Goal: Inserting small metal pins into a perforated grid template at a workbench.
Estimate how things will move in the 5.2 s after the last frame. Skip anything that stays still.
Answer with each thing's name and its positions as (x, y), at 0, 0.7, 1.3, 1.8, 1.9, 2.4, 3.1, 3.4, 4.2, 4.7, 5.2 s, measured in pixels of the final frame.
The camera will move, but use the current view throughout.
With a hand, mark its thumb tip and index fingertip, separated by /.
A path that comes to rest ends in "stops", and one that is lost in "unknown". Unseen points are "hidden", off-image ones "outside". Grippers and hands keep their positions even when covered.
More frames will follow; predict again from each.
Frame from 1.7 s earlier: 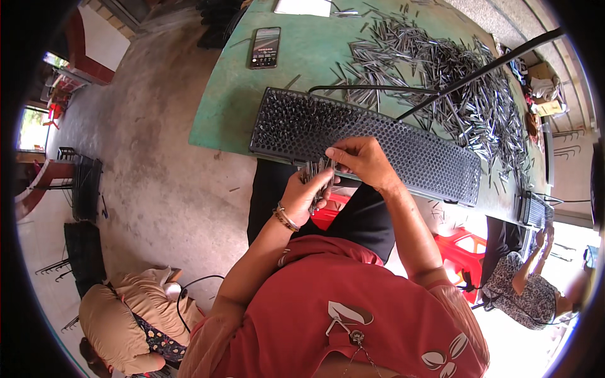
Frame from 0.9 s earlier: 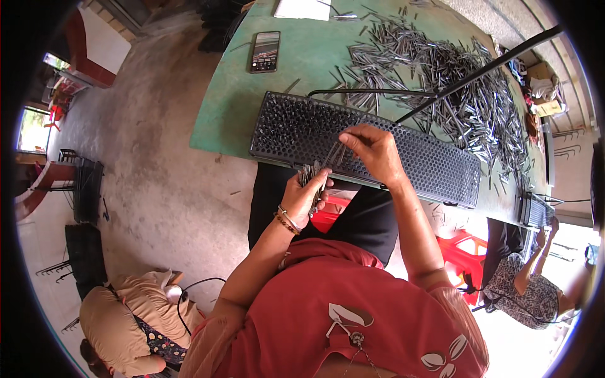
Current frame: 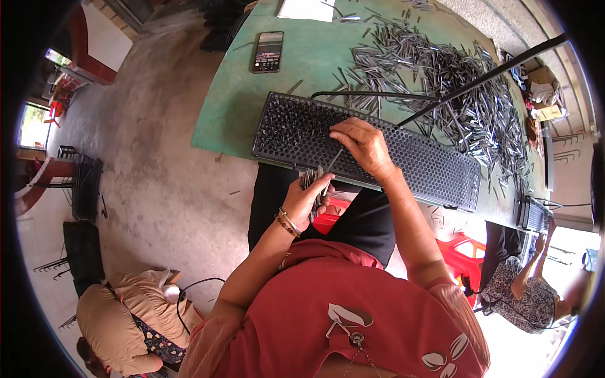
left hand: (328, 176)/(328, 182) (328, 177)/(327, 182) (323, 171)/(333, 174) (320, 175)/(331, 176) (320, 175)/(331, 175) (318, 171)/(327, 169) (322, 181)/(329, 175) (325, 185)/(332, 178) (329, 190)/(335, 182) (329, 185)/(330, 166) (323, 187)/(329, 181)
right hand: (336, 136)/(336, 128) (336, 139)/(339, 131) (325, 126)/(324, 116) (309, 137)/(306, 126) (310, 140)/(304, 128) (321, 162)/(320, 158) (327, 126)/(329, 120) (328, 128)/(330, 121) (320, 143)/(317, 130) (326, 167)/(328, 170) (315, 129)/(316, 123)

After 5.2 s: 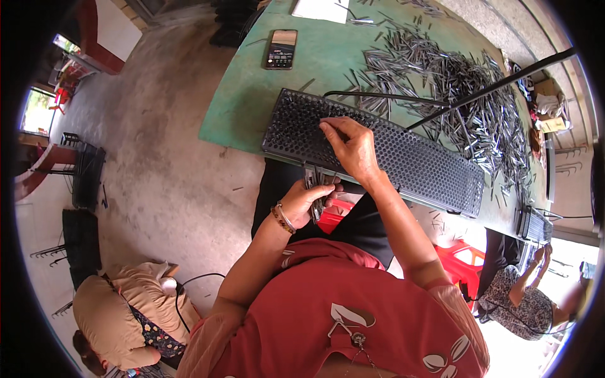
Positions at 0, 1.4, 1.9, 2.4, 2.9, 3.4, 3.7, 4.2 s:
bundle of metal pins: (315, 188) (312, 184) (297, 179) (304, 180) (316, 190) (320, 193) (320, 193) (314, 183)
small pinch of metal pins: hidden (330, 133) (325, 147) (328, 165) (328, 143) hidden hidden hidden
left hand: (331, 186)/(337, 181) (321, 174)/(331, 173) (311, 166)/(317, 167) (322, 174)/(325, 175) (332, 180)/(340, 179) (331, 185)/(344, 180) (331, 186)/(344, 180) (328, 179)/(340, 172)
right hand: (327, 127)/(328, 122) (333, 121)/(337, 119) (324, 131)/(327, 130) (328, 151)/(328, 147) (331, 134)/(332, 128) (326, 140)/(326, 133) (324, 143)/(323, 134) (325, 163)/(327, 163)

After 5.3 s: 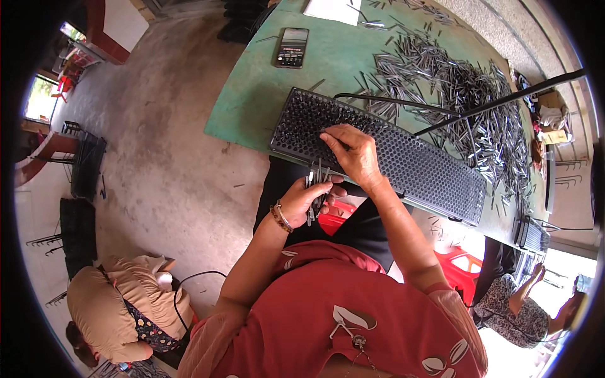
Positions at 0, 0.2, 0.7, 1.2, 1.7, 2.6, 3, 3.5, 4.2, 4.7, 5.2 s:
bundle of metal pins: (317, 189) (316, 189) (317, 191) (317, 191) (320, 192) (296, 191) (292, 196) (295, 197) (294, 198) (297, 198) (298, 201)
thin metal pin: hidden hidden hidden hidden (332, 166) (324, 135) hidden hidden hidden hidden hidden
left hand: (328, 183)/(339, 180) (328, 184)/(339, 181) (328, 184)/(339, 181) (330, 185)/(341, 183) (336, 190)/(349, 184) (299, 171)/(312, 184) (294, 181)/(308, 192) (299, 180)/(312, 191) (301, 183)/(310, 195) (306, 186)/(314, 199) unknown
right hand: (326, 139)/(327, 132) (327, 139)/(329, 132) (328, 146)/(329, 137) (330, 146)/(323, 135) (331, 157)/(332, 161) (323, 129)/(330, 116) (317, 143)/(318, 133) (319, 143)/(317, 137) (312, 138)/(310, 129) (308, 146)/(305, 137) (308, 144)/(308, 134)

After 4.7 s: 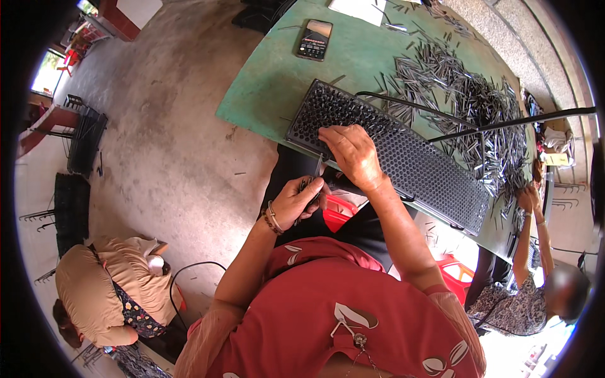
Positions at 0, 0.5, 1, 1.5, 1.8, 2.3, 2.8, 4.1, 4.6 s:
bundle of metal pins: (309, 192) (310, 195) (312, 199) (317, 204) (318, 204) (318, 197) (315, 191) (305, 168) (316, 173)
right hand: (327, 141)/(327, 131) (328, 138)/(330, 128) (332, 131)/(334, 123) (333, 126)/(335, 119) (332, 132)/(332, 123) (339, 135)/(338, 125) (336, 144)/(330, 132) (339, 176)/(341, 166) (334, 176)/(336, 169)

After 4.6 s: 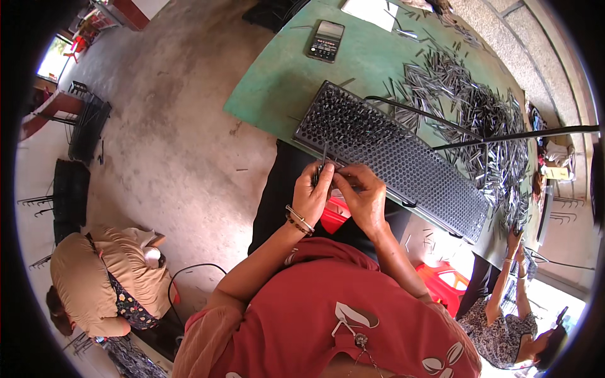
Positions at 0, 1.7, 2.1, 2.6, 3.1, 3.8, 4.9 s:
bundle of metal pins: (321, 174) (318, 186) (318, 186) (325, 189) (323, 196) (325, 197) (330, 190)
thin metal pin: hidden (329, 164) (331, 163) (344, 154) hidden hidden hidden
small pinch of metal pins: hidden hidden hidden hidden hidden (334, 183) (362, 153)
left hand: (329, 164)/(337, 172) (331, 178)/(338, 189) (333, 178)/(339, 189) (341, 184)/(345, 189) (333, 188)/(342, 188) (339, 189)/(349, 190) (339, 174)/(348, 177)
right hand: (339, 178)/(341, 171) (339, 144)/(342, 136) (343, 151)/(346, 141) (352, 147)/(353, 138) (350, 143)/(350, 133) (339, 172)/(339, 169) (371, 146)/(372, 144)

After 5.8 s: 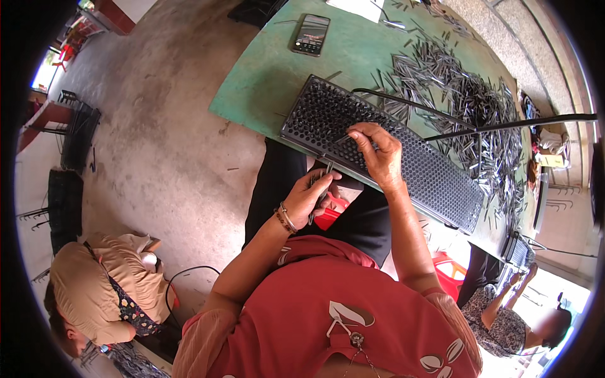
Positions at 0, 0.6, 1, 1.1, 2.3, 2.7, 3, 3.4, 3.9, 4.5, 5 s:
thin metal pin: (328, 169) (329, 170) (330, 171) (332, 173) (329, 169) (329, 169) (340, 157) hidden hidden hidden hidden
right hand: (352, 136)/(353, 130) (343, 143)/(345, 135) (345, 139)/(346, 132) (346, 141)/(348, 135) (342, 142)/(344, 134) (344, 150)/(346, 140) (350, 145)/(351, 143) (344, 133)/(346, 127) (333, 146)/(335, 135) (353, 134)/(356, 132) (341, 148)/(343, 139)

